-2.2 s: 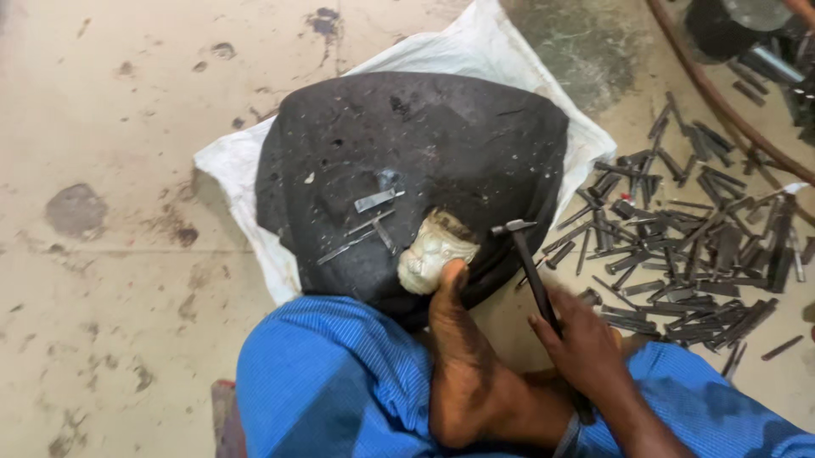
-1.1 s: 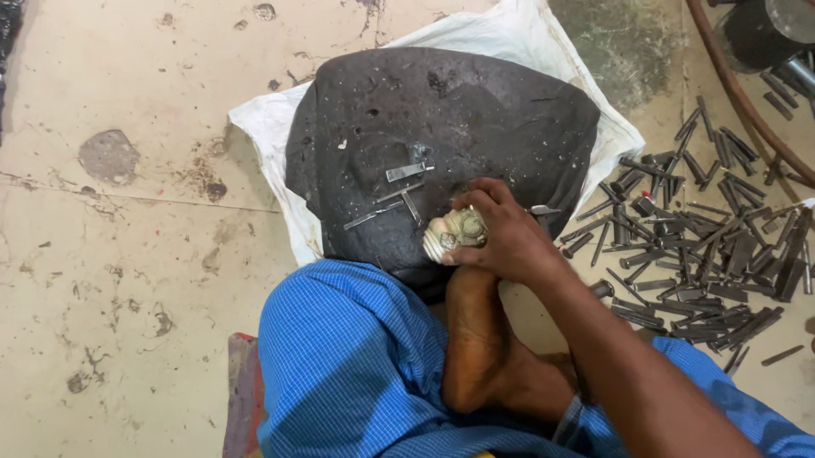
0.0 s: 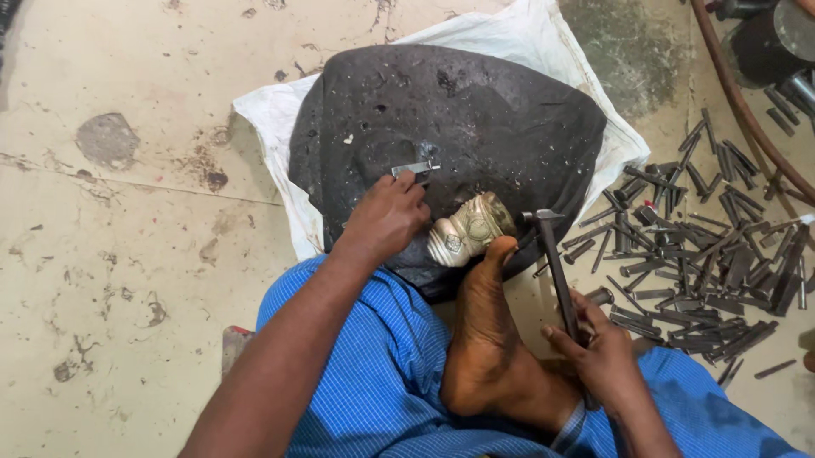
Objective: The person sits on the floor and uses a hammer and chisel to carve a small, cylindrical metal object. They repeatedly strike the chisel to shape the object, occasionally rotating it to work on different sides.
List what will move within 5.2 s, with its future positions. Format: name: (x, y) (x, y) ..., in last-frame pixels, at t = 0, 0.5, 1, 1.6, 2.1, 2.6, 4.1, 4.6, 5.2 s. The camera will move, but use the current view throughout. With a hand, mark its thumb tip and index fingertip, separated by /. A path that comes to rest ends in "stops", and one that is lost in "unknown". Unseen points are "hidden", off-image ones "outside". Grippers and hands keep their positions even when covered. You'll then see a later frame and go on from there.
dark-handled hammer: (560, 286) (603, 293) (680, 316) (663, 325) (645, 323) (626, 322) (638, 322) (680, 319) (642, 324)
steel chisel punch: (419, 208) (423, 210) (454, 215) (453, 218) (456, 221) stops
left hand: (416, 215)/(416, 213) (434, 219)/(432, 205) (456, 229)/(457, 213) (450, 225)/(458, 216) (451, 226)/(461, 215) (455, 228)/(463, 218) (450, 231)/(463, 220) (453, 230)/(465, 219) (444, 231)/(461, 218)
right hand: (550, 326)/(566, 289) (568, 334)/(566, 306) (562, 334)/(570, 298) (549, 348)/(559, 304) (544, 349)/(556, 309) (539, 352)/(547, 310) (562, 348)/(577, 317) (572, 353)/(589, 321) (545, 351)/(554, 316)

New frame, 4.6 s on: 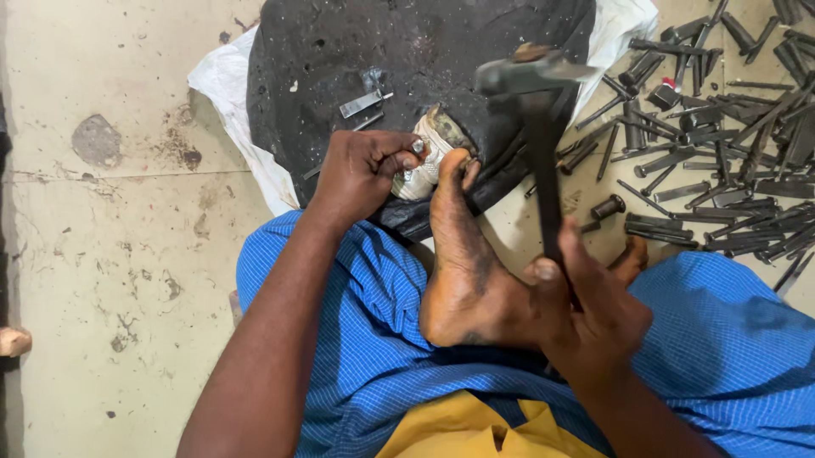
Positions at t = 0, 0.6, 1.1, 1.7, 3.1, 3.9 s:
dark-handled hammer: (548, 191) (499, 207) (478, 202) (501, 205) (522, 82) (551, 62)
engraved silver cylinder: (429, 155) (429, 155) (429, 155) (429, 155) (447, 149) (437, 140)
steel chisel punch: (418, 148) (417, 149) (416, 149) (417, 148) (381, 120) (384, 116)
left hand: (409, 157)/(419, 142) (402, 161)/(416, 142) (410, 157)/(413, 147) (404, 155)/(414, 142) (386, 123)/(396, 122) (398, 119)/(395, 107)
right hand: (540, 265)/(558, 226) (515, 267)/(517, 228) (517, 268)/(520, 231) (512, 268)/(516, 230) (499, 128)/(517, 102) (535, 99)/(544, 91)

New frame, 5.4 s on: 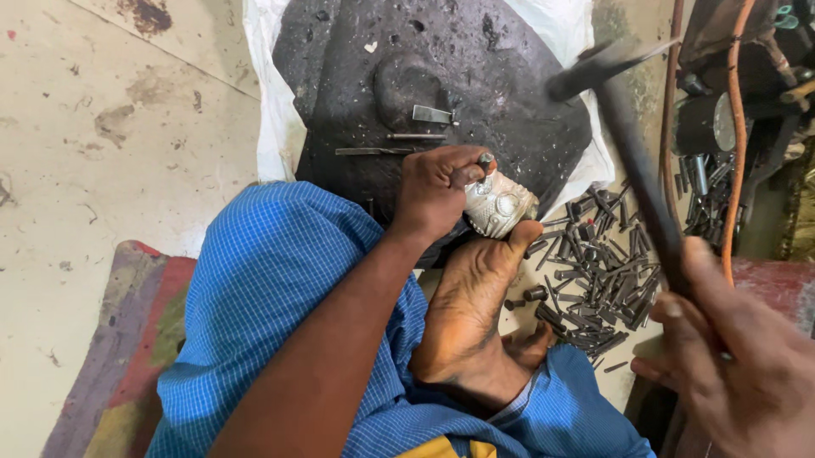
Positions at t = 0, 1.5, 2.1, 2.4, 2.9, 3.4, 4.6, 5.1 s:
dark-handled hammer: (647, 197) (579, 219) (652, 213) (581, 229) (553, 224) (547, 228) (504, 317) (507, 316)
steel chisel punch: (485, 163) (480, 161) (486, 162) (488, 166) (485, 168) (483, 170) (395, 103) (351, 114)
left hand: (480, 169)/(488, 156) (482, 166)/(487, 154) (481, 166)/(490, 156) (476, 168)/(490, 154) (471, 176)/(490, 157) (473, 172)/(486, 155) (326, 107)/(322, 98) (290, 108)/(285, 96)
right hand: (669, 314)/(684, 248) (606, 307)/(621, 257) (641, 324)/(662, 272) (604, 325)/(618, 270) (598, 327)/(608, 275) (596, 324)/(610, 272) (504, 353)/(512, 324) (506, 340)/(511, 314)

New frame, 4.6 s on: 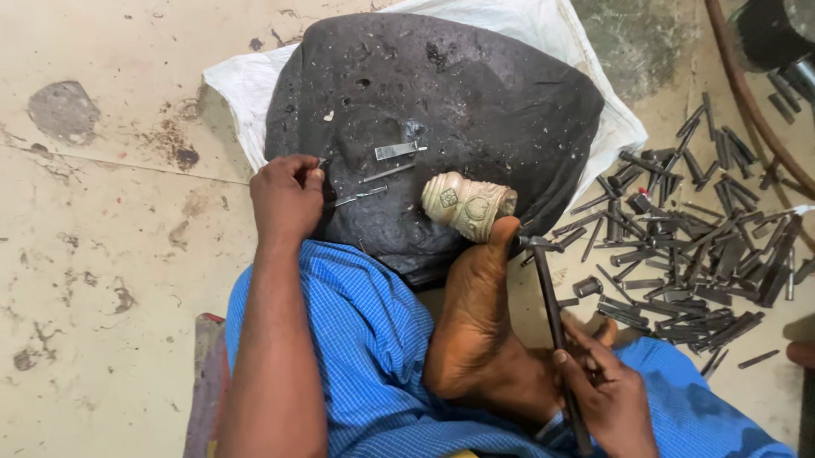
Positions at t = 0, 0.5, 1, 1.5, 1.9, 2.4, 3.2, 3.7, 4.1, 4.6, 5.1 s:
dark-handled hammer: (554, 321) (551, 320) (546, 321) (552, 343) stops
steel chisel punch: (320, 164) (282, 179) (284, 186) (286, 192) (278, 205) (286, 207) stops
left hand: (317, 175)/(314, 168) (295, 184)/(290, 176) (317, 209)/(307, 201) (283, 199)/(265, 194) (272, 217)/(250, 214) (276, 198)/(262, 196) (486, 216)/(483, 216) (482, 217)/(480, 219) (488, 217)/(484, 219) (488, 222)/(485, 221) (343, 197)/(341, 192)
right hand: (562, 360)/(567, 326) (552, 346)/(556, 316) (538, 345)/(543, 318) (622, 339)/(618, 330) (723, 321)/(721, 316) (749, 339)/(745, 332) (708, 332)/(713, 322) (754, 320)/(754, 308) (711, 332)/(706, 320) (704, 334)/(704, 317) (689, 332)/(679, 318)

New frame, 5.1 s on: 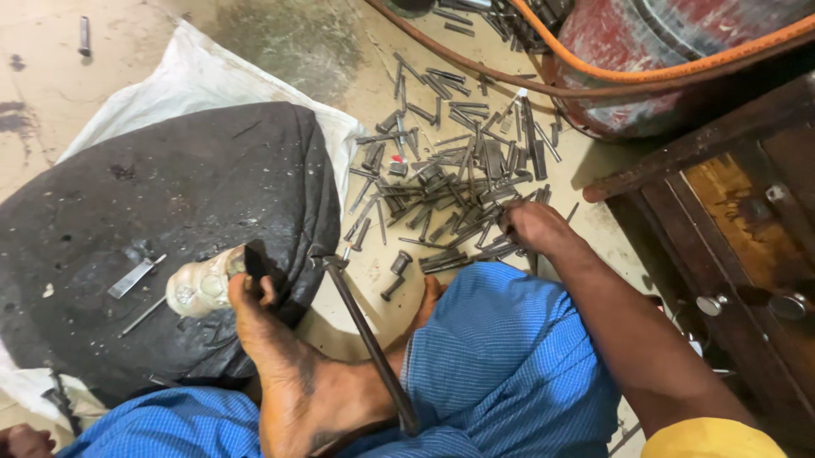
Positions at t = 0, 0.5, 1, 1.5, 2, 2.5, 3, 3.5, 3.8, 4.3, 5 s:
dark-handled hammer: (372, 343) (372, 343) (372, 343) (372, 343) (388, 296) (374, 201) (272, 230) (245, 233) (260, 225) (243, 238) (241, 247)
thin steel chisel: hidden (476, 205) (388, 270) (239, 293) (91, 317) (124, 291) (154, 274) (171, 267) (175, 267) (174, 269) (168, 272)
left hand: (97, 354)/(106, 346) (35, 407)/(35, 413) (75, 393)/(80, 384) (177, 344)/(167, 312) (112, 314)/(105, 304) (144, 280)/(140, 281) (173, 275)/(153, 271) (186, 276)/(168, 271) (194, 278)/(166, 263) (191, 278)/(165, 267) (182, 277)/(164, 271)
right hand: (512, 233)/(499, 228) (484, 200)/(477, 183) (394, 268)/(388, 232) (279, 331)/(264, 273) (386, 303)/(385, 267) (390, 252)/(388, 201) (331, 269)/(298, 213) (340, 272)/(268, 227) (358, 268)/(285, 220) (342, 278)/(259, 238) (344, 280)/(268, 244)

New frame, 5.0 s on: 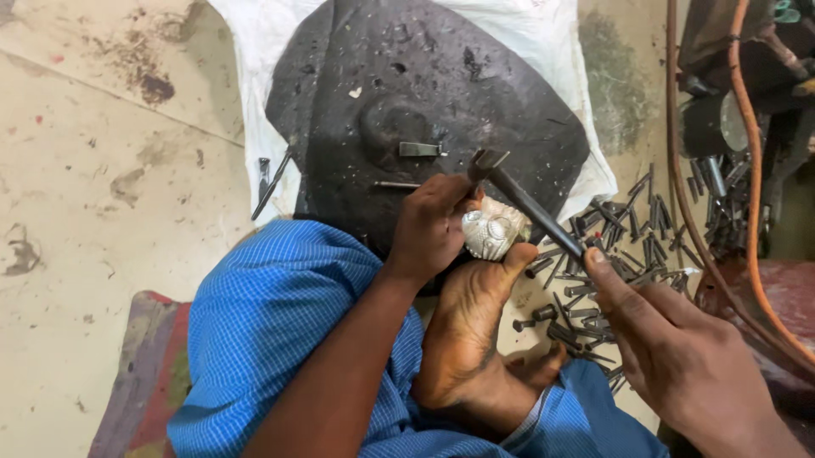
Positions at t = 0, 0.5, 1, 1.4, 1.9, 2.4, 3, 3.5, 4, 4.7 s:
dark-handled hammer: (558, 235) (551, 239) (546, 240) (571, 251) (695, 322) (591, 306) (576, 277) (584, 284) stops
thin steel chisel: (472, 190) (470, 191) (468, 191) (470, 191) (444, 165) (477, 184) (484, 194) stops
left hand: (472, 201)/(478, 188) (469, 201)/(475, 192) (465, 202)/(474, 192) (463, 201)/(470, 193) (442, 187)/(458, 173) (462, 209)/(482, 182) (460, 207)/(486, 187) (462, 212)/(487, 188) (459, 210)/(485, 190) (455, 218)/(484, 193)
right hand: (617, 337)/(606, 266) (614, 335)/(601, 265) (609, 338)/(598, 269) (603, 328)/(600, 266) (622, 337)/(635, 312) (577, 339)/(603, 302) (563, 325)/(586, 288) (570, 322)/(586, 299) stops

